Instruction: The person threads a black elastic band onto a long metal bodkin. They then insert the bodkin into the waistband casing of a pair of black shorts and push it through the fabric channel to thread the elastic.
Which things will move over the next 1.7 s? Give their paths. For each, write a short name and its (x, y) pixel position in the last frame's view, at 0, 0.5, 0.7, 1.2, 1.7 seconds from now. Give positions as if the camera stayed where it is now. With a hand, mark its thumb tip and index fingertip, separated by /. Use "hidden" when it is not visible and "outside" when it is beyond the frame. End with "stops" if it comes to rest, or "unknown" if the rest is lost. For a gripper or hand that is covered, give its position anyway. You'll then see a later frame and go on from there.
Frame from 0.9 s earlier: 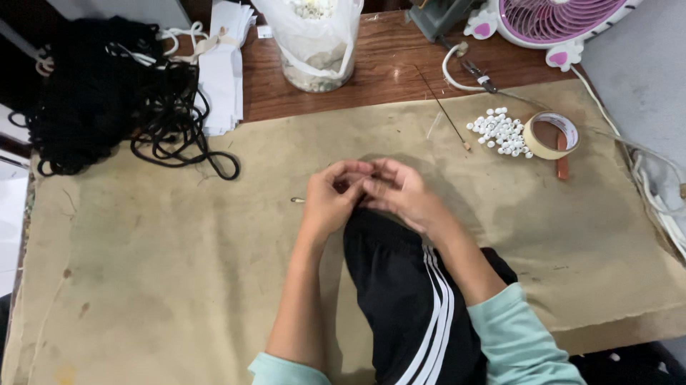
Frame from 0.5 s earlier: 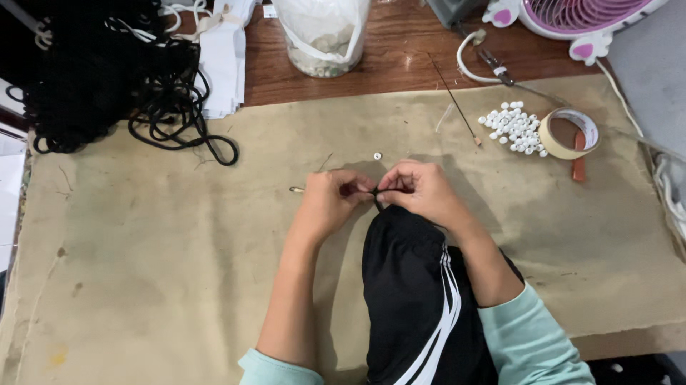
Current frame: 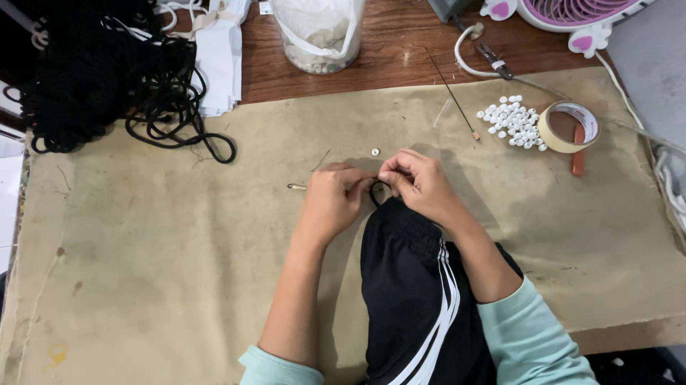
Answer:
left hand: (366, 180)/(374, 178) (387, 185)/(378, 176) (393, 181)/(381, 173) (392, 180)/(377, 172) (384, 175)/(381, 179)

